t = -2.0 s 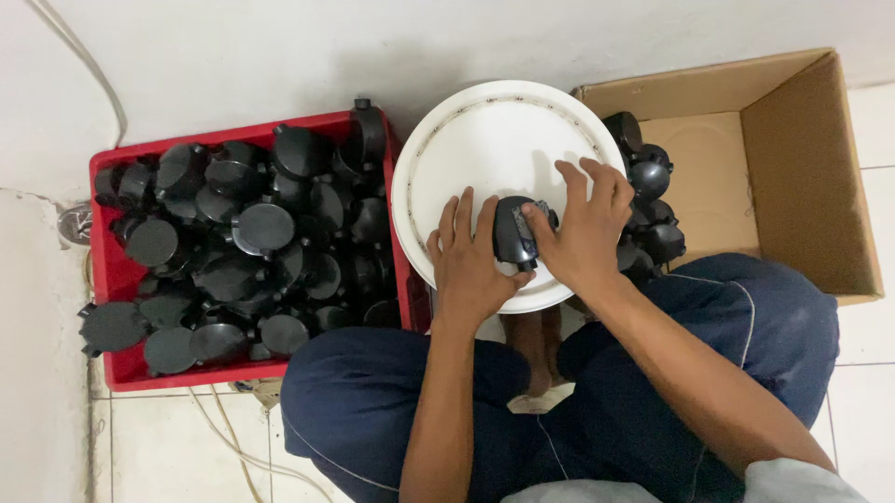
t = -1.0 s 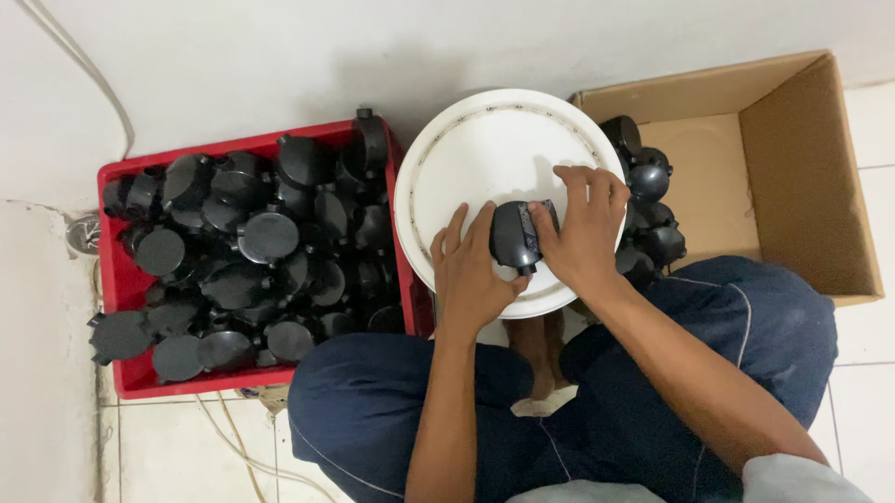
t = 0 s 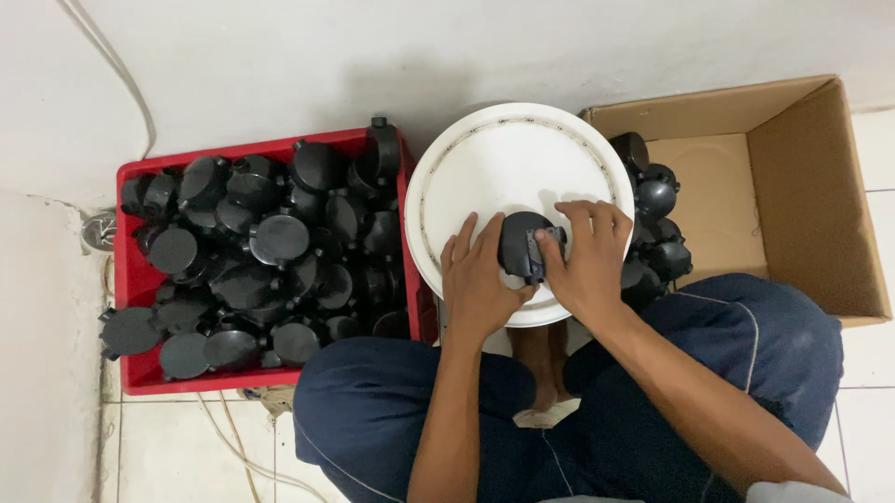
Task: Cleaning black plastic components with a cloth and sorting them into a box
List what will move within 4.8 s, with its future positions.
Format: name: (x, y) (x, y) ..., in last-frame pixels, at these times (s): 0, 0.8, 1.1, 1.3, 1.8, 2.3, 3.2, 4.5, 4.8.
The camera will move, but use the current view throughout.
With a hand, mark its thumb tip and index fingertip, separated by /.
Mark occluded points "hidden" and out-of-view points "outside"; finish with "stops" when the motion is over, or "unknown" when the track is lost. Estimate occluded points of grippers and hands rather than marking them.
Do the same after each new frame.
purple patterned cloth: (541, 249) (547, 225) (545, 257) (543, 228) (519, 244) (519, 255) (539, 228) (527, 242) (534, 242)
left hand: (533, 290)/(502, 216) (533, 289)/(500, 219) (533, 289)/(501, 217) (532, 288)/(497, 215) (529, 291)/(480, 206) (527, 291)/(476, 206) (529, 291)/(482, 205) (531, 292)/(485, 208) (536, 296)/(493, 208)
right hand: (539, 234)/(557, 208) (548, 212)/(561, 192) (543, 240)/(557, 220) (543, 214)/(563, 189) (507, 230)/(533, 194) (506, 245)/(529, 219) (525, 216)/(546, 210) (551, 251)/(525, 249) (561, 237)/(543, 231)

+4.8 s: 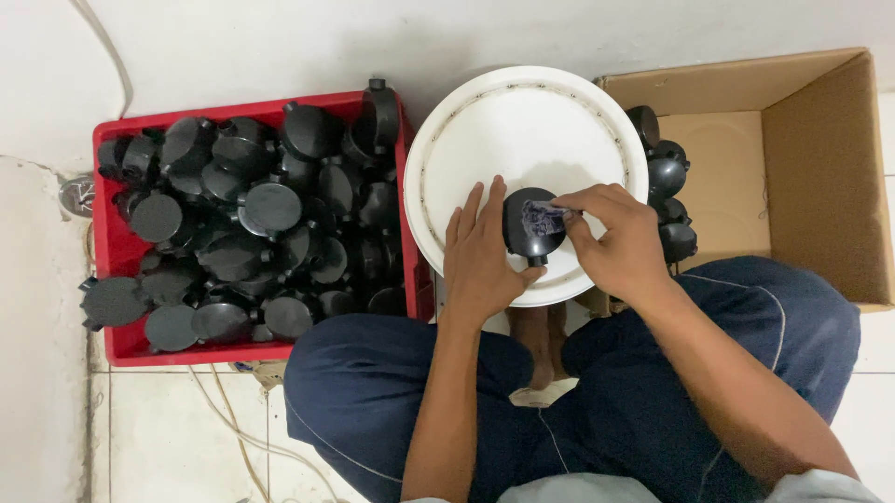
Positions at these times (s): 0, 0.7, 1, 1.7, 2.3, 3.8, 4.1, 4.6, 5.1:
purple patterned cloth: (543, 218) (536, 223) (543, 226) (538, 223) (537, 233) (537, 255) (541, 260) (538, 251) (539, 227)
left hand: (542, 276)/(500, 180) (549, 246)/(534, 231) (545, 244)/(540, 233) (528, 244)/(518, 226) (524, 251)/(516, 234) (491, 235)/(500, 234) (504, 234)/(505, 226) (517, 248)/(525, 240) (531, 246)/(527, 236)
right hand: (572, 213)/(553, 206) (552, 241)/(542, 224) (559, 235)/(547, 224) (571, 237)/(568, 209) (561, 245)/(575, 220) (577, 232)/(573, 214) (560, 256)/(556, 257) (586, 245)/(552, 257) (556, 236)/(553, 244)

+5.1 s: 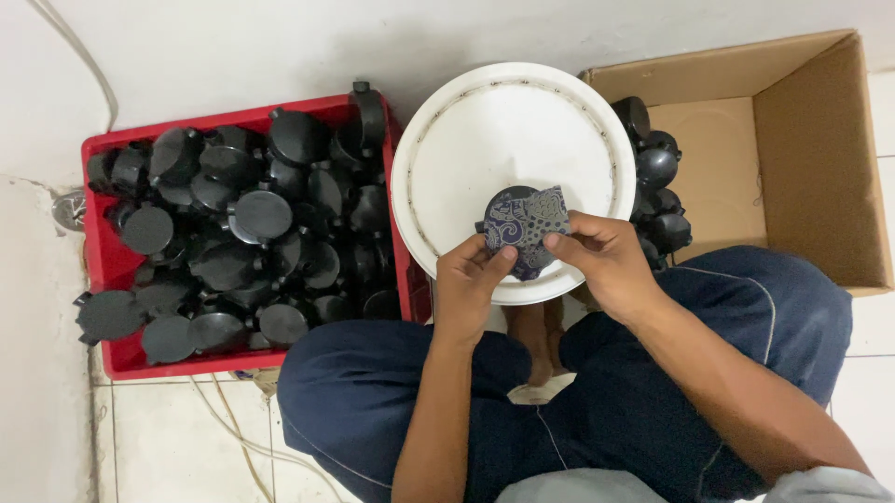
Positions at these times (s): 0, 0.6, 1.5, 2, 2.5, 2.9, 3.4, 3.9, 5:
purple patterned cloth: (526, 228) (531, 267) (535, 253) (535, 254) (516, 244) (533, 254) (540, 252) (547, 269) (538, 262)
left hand: (518, 247)/(515, 237) (511, 250)/(511, 241) (521, 255)/(500, 228) (513, 254)/(494, 223) (505, 246)/(499, 237) (528, 259)/(511, 243) (531, 261)/(520, 245) (527, 268)/(522, 251) (537, 265)/(529, 256)
right hand: (543, 237)/(541, 245) (558, 241)/(550, 242) (551, 253)/(551, 231) (553, 264)/(547, 245) (529, 282)/(520, 264) (546, 260)/(554, 253) (554, 251)/(560, 252) (557, 258)/(551, 254) (556, 241)/(558, 255)

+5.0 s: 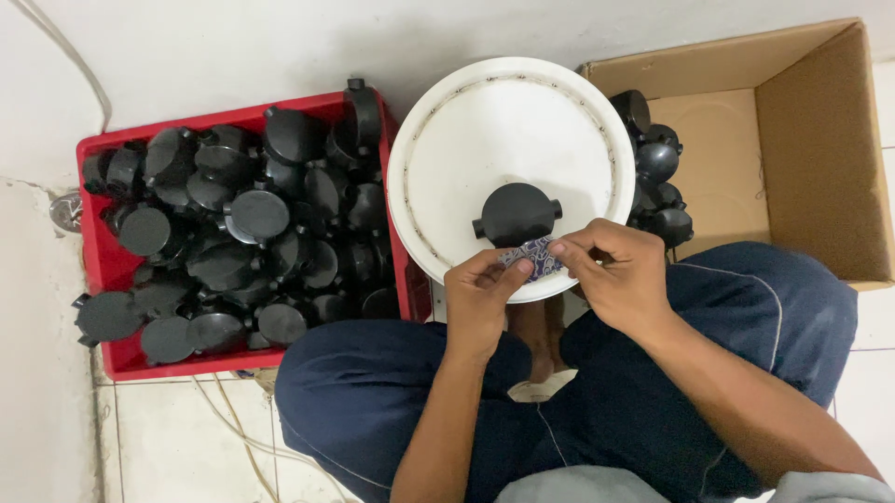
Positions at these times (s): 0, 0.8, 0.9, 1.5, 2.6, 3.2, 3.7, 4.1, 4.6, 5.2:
purple patterned cloth: (534, 258) (473, 272) (472, 277) (501, 264) (531, 296) (531, 299) (539, 302) (521, 301) (530, 297) (532, 280)
left hand: (534, 261)/(526, 252) (466, 281)/(455, 272) (465, 283)/(456, 277) (492, 270)/(485, 261) (527, 291)/(518, 283) (528, 296)/(519, 287) (533, 300)/(526, 292) (513, 304)/(508, 290) (522, 299)/(517, 280) (531, 282)/(522, 272)
right hand: (553, 237)/(555, 252) (753, 120)/(735, 166) (740, 113)/(743, 172) (775, 150)/(768, 173) (558, 282)/(530, 230) (563, 263)/(558, 277) (578, 263)/(590, 302) (646, 207)/(627, 238) (682, 235)/(698, 142) (581, 266)/(569, 240)

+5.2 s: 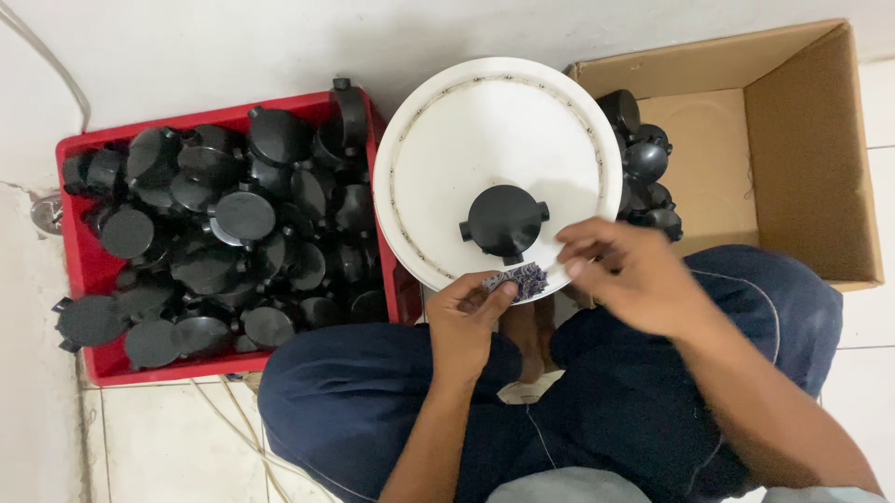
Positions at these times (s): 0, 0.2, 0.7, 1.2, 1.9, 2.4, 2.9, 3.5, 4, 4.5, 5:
left hand: (519, 284)/(510, 274) (515, 282)/(514, 274) (504, 277)/(503, 267) (510, 279)/(507, 266) (510, 277)/(514, 268) (503, 275)/(511, 278) (504, 279)/(506, 274) (519, 278)/(509, 267) (490, 273)/(486, 262) (516, 279)/(513, 271) (517, 276)/(504, 262)
right hand: (568, 268)/(556, 241) (527, 285)/(528, 284) (532, 275)/(536, 263) (534, 280)/(529, 274) (530, 279)/(532, 242) (532, 273)/(524, 279) (519, 291)/(517, 290) (528, 275)/(524, 266) (538, 281)/(512, 273) (523, 281)/(520, 266) (521, 270)/(515, 260)

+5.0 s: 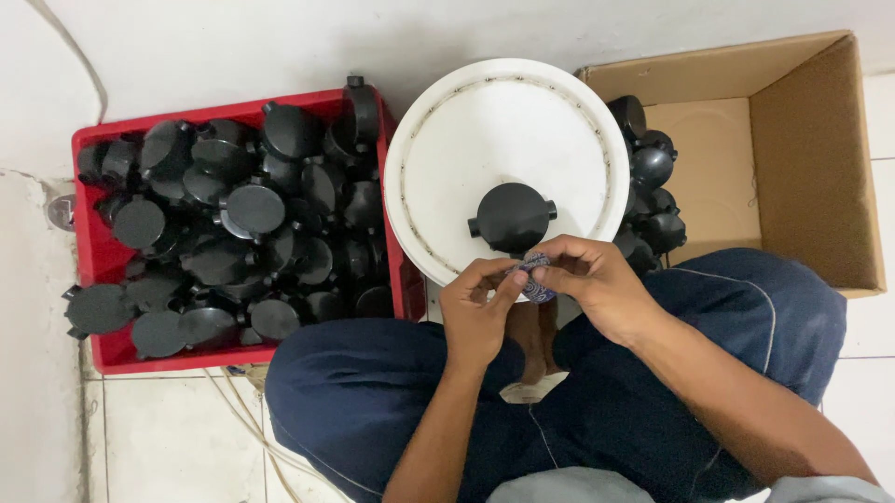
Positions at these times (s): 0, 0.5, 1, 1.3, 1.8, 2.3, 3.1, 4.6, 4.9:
purple patterned cloth: (536, 277) (505, 220) (490, 220) (520, 235) (500, 237) (522, 203) (522, 226) (495, 223) (528, 234)
left hand: (527, 273)/(514, 258) (521, 263)/(463, 193) (521, 260)/(454, 193) (526, 266)/(453, 193) (514, 257)/(451, 194) (532, 262)/(451, 197) (529, 260)/(452, 197) stops
right hand: (531, 267)/(525, 257) (516, 234)/(499, 223) (498, 224)/(483, 216) (544, 248)/(523, 235) (516, 259)/(500, 250) (540, 224)/(523, 206) (543, 250)/(523, 228) (513, 237)/(492, 223) (548, 252)/(529, 235)

